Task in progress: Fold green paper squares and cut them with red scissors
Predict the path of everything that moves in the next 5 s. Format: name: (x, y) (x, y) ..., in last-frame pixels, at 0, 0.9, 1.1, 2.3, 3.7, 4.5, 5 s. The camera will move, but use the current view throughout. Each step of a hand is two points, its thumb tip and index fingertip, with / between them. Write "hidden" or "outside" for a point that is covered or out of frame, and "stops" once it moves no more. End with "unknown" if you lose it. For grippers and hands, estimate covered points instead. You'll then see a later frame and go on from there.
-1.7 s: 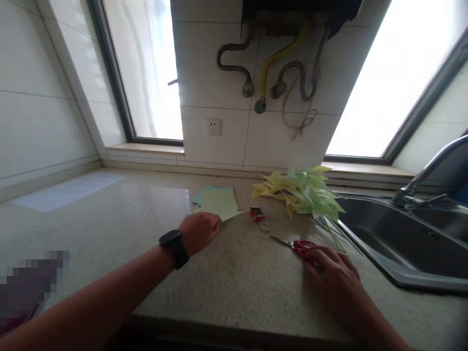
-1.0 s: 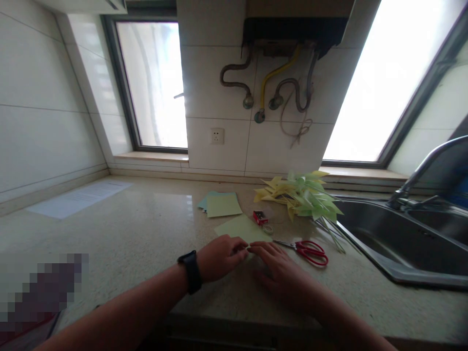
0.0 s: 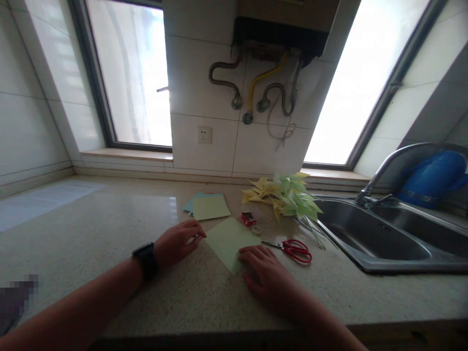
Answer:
light green paper square: (232, 242) (232, 246) (226, 251) (222, 275) stops
left hand: (203, 242)/(205, 236) (203, 241)/(204, 232) (218, 293)/(226, 267) (205, 335)/(224, 305) (204, 335)/(225, 302) outside/(233, 310) (211, 350)/(234, 314)
right hand: (247, 277)/(238, 263) (247, 280)/(238, 268) (247, 286)/(237, 275) (249, 347)/(239, 343) outside/(238, 342) outside/(238, 343) outside/(239, 345)

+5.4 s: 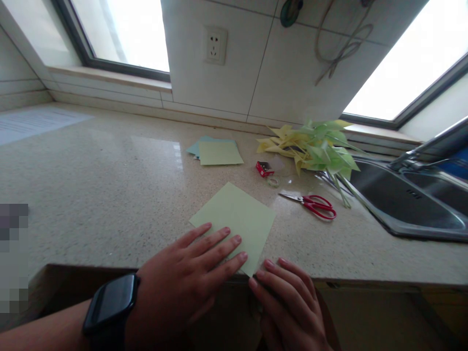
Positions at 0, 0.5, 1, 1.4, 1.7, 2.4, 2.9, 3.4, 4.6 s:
right hand: (272, 306)/(252, 288) (271, 302)/(252, 284) (271, 301)/(251, 283) (268, 297)/(251, 283) (268, 298)/(251, 282) (266, 293)/(250, 277) (263, 289)/(249, 273) stops

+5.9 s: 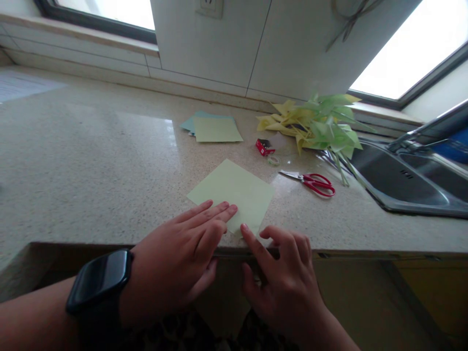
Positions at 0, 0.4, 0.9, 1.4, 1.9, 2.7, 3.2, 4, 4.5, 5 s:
light green paper square: (232, 196) (233, 194) (229, 193) (229, 193) (229, 193) (229, 192) (229, 191) (222, 179) stops
left hand: (215, 254)/(235, 226) (217, 254)/(237, 226) (211, 254)/(238, 224) (212, 251)/(239, 225) (216, 258)/(239, 225) (212, 252)/(237, 212) (209, 254)/(239, 210) (206, 219)/(221, 188) (204, 213)/(212, 191) (202, 212)/(204, 174)
right hand: (249, 259)/(245, 229) (245, 256)/(242, 221) (262, 261)/(249, 244) (259, 261)/(248, 239) (252, 252)/(246, 225) (235, 251)/(238, 202) (221, 250)/(233, 193) (238, 244)/(233, 213) (228, 251)/(230, 200) (202, 224)/(208, 173)

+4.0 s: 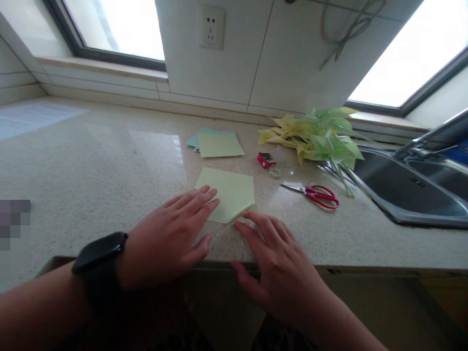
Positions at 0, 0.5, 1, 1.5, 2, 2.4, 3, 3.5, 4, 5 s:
light green paper square: (224, 194) (225, 195) (222, 194) (222, 193) (226, 194) (228, 198) (229, 207) (226, 209) stops
left hand: (210, 234)/(223, 203) (208, 228)/(215, 205) (206, 227)/(208, 190) (198, 222)/(207, 187) (209, 226)/(214, 200) (209, 226)/(216, 200) (224, 249)/(238, 221) (228, 255)/(243, 229) (231, 263)/(247, 237) (230, 263)/(247, 237)
right hand: (240, 259)/(236, 227) (231, 266)/(232, 214) (205, 240)/(212, 189) (209, 244)/(216, 191) (252, 262)/(248, 220) (241, 236)/(234, 216) (260, 271)/(244, 245) (276, 275)/(255, 257) (278, 280)/(256, 258) (270, 269)/(253, 247)

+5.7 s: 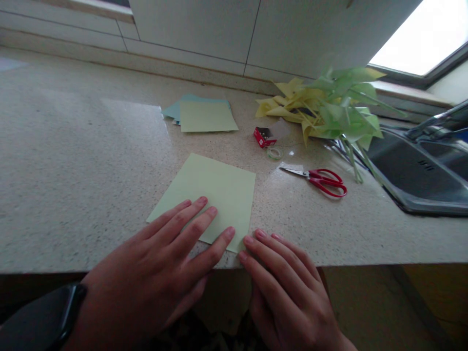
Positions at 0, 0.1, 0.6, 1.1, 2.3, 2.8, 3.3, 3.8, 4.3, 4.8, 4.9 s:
left hand: (207, 266)/(233, 237) (208, 267)/(234, 236) (208, 270)/(234, 237) (209, 269)/(234, 236) (212, 270)/(232, 226) (208, 270)/(225, 224) (207, 269)/(226, 222) (209, 276)/(227, 221) (208, 275)/(226, 222) (211, 279)/(227, 230) (212, 278)/(228, 231)
right hand: (264, 283)/(240, 261) (263, 282)/(239, 258) (263, 280)/(239, 256) (261, 278)/(239, 252) (245, 268)/(233, 236) (239, 265)/(230, 227) (232, 266)/(230, 220) (223, 270)/(228, 215) (222, 266)/(224, 207) (230, 266)/(226, 217) (236, 267)/(228, 229)

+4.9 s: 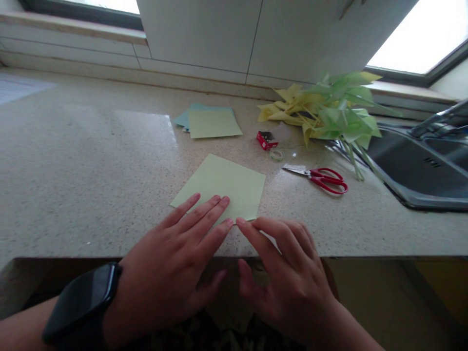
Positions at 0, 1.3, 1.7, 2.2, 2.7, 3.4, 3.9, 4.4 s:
left hand: (224, 266)/(236, 224) (215, 262)/(233, 211) (214, 260)/(232, 209) (214, 260)/(234, 212) (217, 261)/(238, 215) (214, 259)/(233, 214) unknown
right hand: (245, 255)/(237, 220) (238, 259)/(231, 218) (244, 260)/(235, 225) (251, 271)/(238, 243) (248, 258)/(245, 220) (261, 276)/(245, 246) (260, 273)/(246, 246) (256, 263)/(244, 235)

